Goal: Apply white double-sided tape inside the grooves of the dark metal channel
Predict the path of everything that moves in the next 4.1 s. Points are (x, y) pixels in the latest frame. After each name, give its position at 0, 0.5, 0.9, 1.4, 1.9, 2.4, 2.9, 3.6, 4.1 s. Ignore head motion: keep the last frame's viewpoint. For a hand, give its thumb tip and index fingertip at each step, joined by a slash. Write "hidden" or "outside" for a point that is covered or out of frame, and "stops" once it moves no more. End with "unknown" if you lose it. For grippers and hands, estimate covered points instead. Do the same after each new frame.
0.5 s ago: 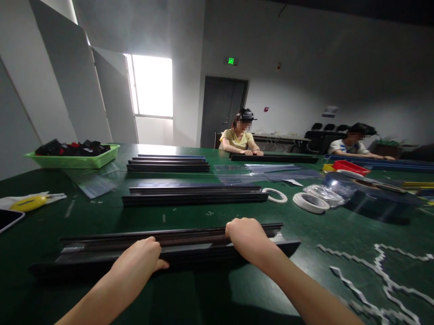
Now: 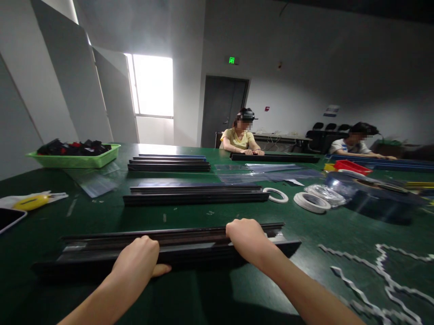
left hand: (168, 261)/(152, 261) (167, 268)/(151, 264) (166, 269)/(157, 258) (171, 270)/(160, 256) (172, 272)/(169, 249) (174, 269)/(166, 252) (175, 269)/(172, 246) (185, 261)/(180, 251) (185, 257)/(181, 259)

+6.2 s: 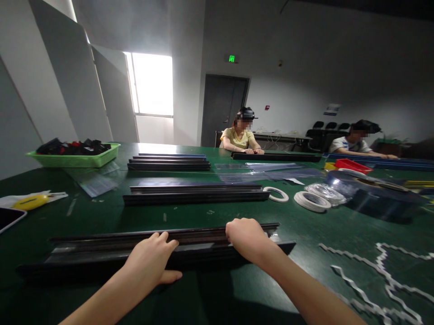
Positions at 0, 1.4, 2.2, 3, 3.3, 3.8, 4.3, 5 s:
dark metal channel: (165, 253) (165, 253) (150, 254) stops
left hand: (177, 270)/(175, 247) (187, 259)/(184, 257) (171, 259)/(166, 262) (174, 267)/(164, 251) (171, 270)/(172, 242) (173, 264)/(163, 250) (175, 264)/(164, 250) (185, 262)/(178, 254)

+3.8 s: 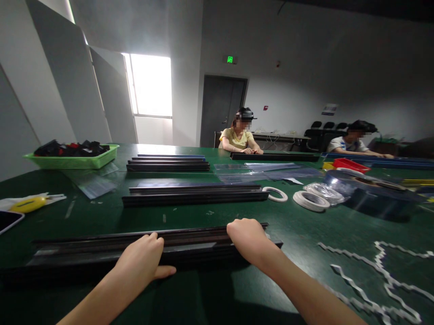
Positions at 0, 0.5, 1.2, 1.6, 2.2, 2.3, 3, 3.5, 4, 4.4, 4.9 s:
dark metal channel: (150, 255) (149, 256) (150, 256) (150, 256) (140, 257) (135, 258) stops
left hand: (173, 266)/(163, 252) (175, 265)/(163, 252) (185, 263)/(177, 255) (185, 259)/(180, 259) (173, 260)/(168, 265) (169, 260)/(164, 265) (172, 273)/(159, 260) (169, 278)/(169, 245) (170, 273)/(164, 251) (170, 273)/(159, 255) (169, 276)/(169, 247)

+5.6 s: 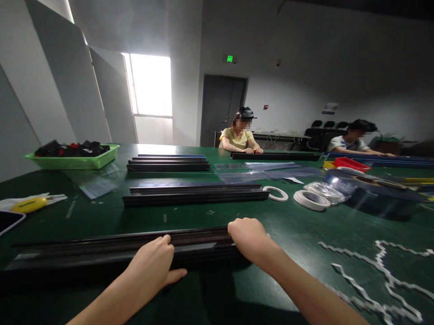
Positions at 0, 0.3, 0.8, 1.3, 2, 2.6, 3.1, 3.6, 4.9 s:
dark metal channel: (135, 257) (135, 258) (130, 259) (125, 259) stops
left hand: (183, 266)/(171, 257) (180, 260)/(173, 261) (174, 260)/(170, 263) (171, 262)/(161, 259) (173, 276)/(165, 253) (172, 277)/(173, 245) (173, 274)/(161, 254) (171, 277)/(171, 246) (173, 274)/(171, 246)

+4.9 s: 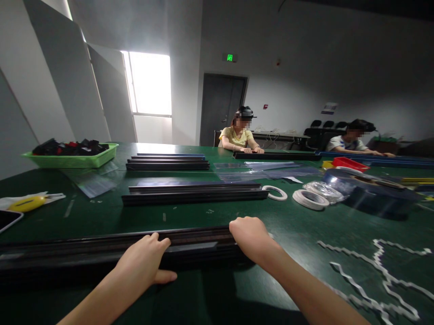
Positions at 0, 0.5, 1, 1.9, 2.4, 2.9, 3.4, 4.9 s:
left hand: (172, 272)/(170, 245) (173, 271)/(164, 253) (178, 262)/(167, 252) (184, 259)/(179, 260) (167, 261)/(164, 261) (175, 265)/(162, 255) (172, 275)/(165, 251) (172, 275)/(170, 247)

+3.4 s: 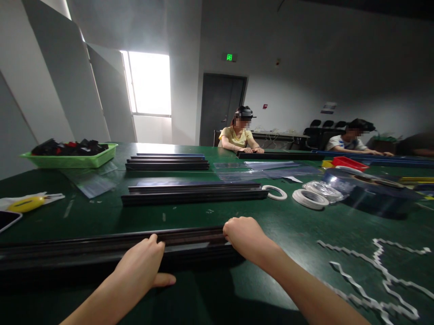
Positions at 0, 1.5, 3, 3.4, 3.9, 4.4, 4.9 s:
left hand: (171, 275)/(165, 251) (172, 276)/(170, 247) (183, 260)/(179, 256) (182, 260)/(177, 261) (180, 261)/(168, 256) (181, 271)/(175, 248) (183, 283)/(170, 268)

